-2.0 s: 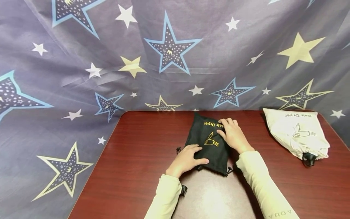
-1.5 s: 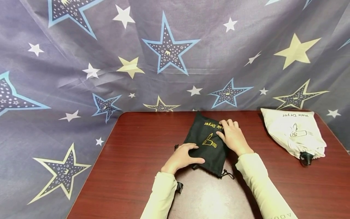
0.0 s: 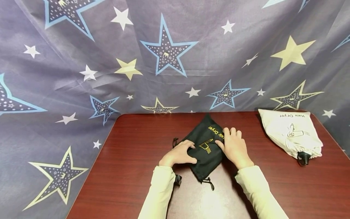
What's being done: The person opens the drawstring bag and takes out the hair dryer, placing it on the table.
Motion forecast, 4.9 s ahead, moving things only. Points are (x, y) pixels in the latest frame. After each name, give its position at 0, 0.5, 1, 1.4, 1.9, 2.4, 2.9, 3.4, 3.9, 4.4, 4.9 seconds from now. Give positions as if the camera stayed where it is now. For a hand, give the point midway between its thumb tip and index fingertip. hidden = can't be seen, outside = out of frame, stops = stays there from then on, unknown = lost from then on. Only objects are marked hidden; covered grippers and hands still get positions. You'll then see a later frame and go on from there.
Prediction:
left hand: (191, 154) (189, 153) (190, 154) (190, 154) (188, 151) (176, 147) (175, 152) (176, 152) (175, 153) (172, 153) (177, 153)
right hand: (216, 136) (216, 137) (216, 133) (216, 135) (218, 139) (225, 138) (229, 150) (233, 155) (235, 155) (237, 157) (233, 157)

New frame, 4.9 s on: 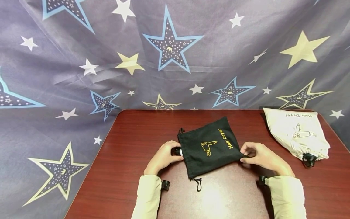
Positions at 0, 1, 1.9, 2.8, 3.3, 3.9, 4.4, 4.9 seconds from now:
left hand: (178, 151) (173, 149) (175, 151) (174, 151) (176, 151) (173, 151) (170, 150) (176, 151)
right hand: (236, 157) (239, 158) (232, 153) (233, 146) (229, 142) (233, 143) (235, 143) (231, 137)

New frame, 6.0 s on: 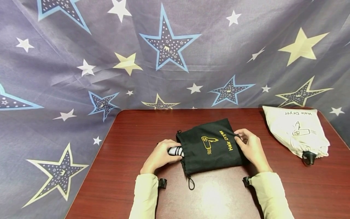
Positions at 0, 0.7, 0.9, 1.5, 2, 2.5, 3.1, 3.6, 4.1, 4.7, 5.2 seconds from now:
left hand: (177, 151) (174, 151) (173, 151) (176, 151) (175, 151) (173, 151) (171, 151) (170, 151) (169, 152) (176, 155) (174, 155)
right hand: (230, 135) (232, 135) (232, 135) (231, 137) (234, 135) (237, 135) (238, 134) (239, 134) (240, 134) (234, 137) (238, 136)

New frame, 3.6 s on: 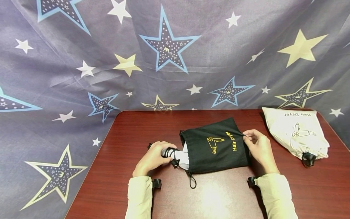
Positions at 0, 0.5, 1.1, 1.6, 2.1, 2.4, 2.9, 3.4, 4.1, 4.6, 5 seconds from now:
black drawstring bag: (215, 146) (218, 147) (217, 149) (217, 147) (218, 147) (218, 147) (222, 149) (223, 149) (224, 148) (226, 149) (227, 149)
white hair dryer with black cord: (180, 156) (181, 157) (182, 157) (181, 157) (180, 158) (179, 158) (177, 156) (178, 156) (177, 156) (177, 156) (174, 155)
left hand: (170, 153) (169, 153) (175, 156) (173, 156) (172, 157) (170, 158) (167, 157) (167, 156) (166, 155) (166, 155) (162, 155)
right hand: (239, 135) (240, 135) (234, 138) (238, 137) (239, 137) (240, 136) (244, 135) (242, 137) (219, 147) (222, 150) (223, 150)

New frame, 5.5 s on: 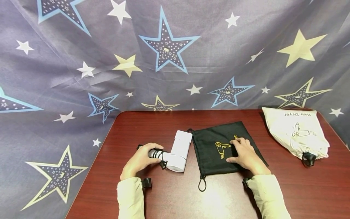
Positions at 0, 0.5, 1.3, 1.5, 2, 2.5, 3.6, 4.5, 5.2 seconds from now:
black drawstring bag: (227, 148) (227, 148) (221, 151) (221, 151) (219, 152) (216, 153) (207, 151) (192, 149) (186, 148)
white hair dryer with black cord: (173, 155) (173, 153) (168, 146) (166, 145) (162, 144) (158, 143) (155, 141) (151, 138) (150, 138)
left hand: (158, 154) (157, 153) (156, 152) (155, 151) (153, 153) (153, 150) (154, 147) (150, 142) (149, 141)
right hand: (223, 151) (223, 151) (219, 152) (219, 152) (218, 153) (215, 147) (197, 160) (186, 159) (181, 158)

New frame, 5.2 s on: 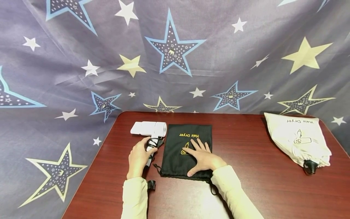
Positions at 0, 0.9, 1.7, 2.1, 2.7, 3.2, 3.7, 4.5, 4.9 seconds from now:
left hand: (150, 142) (149, 140) (173, 139) (186, 140) (211, 144) (227, 146) (241, 145) (266, 150) (280, 154)
right hand: (181, 161) (182, 157) (199, 151) (212, 150) (229, 148) (243, 148) (261, 147) (290, 148) (306, 149)

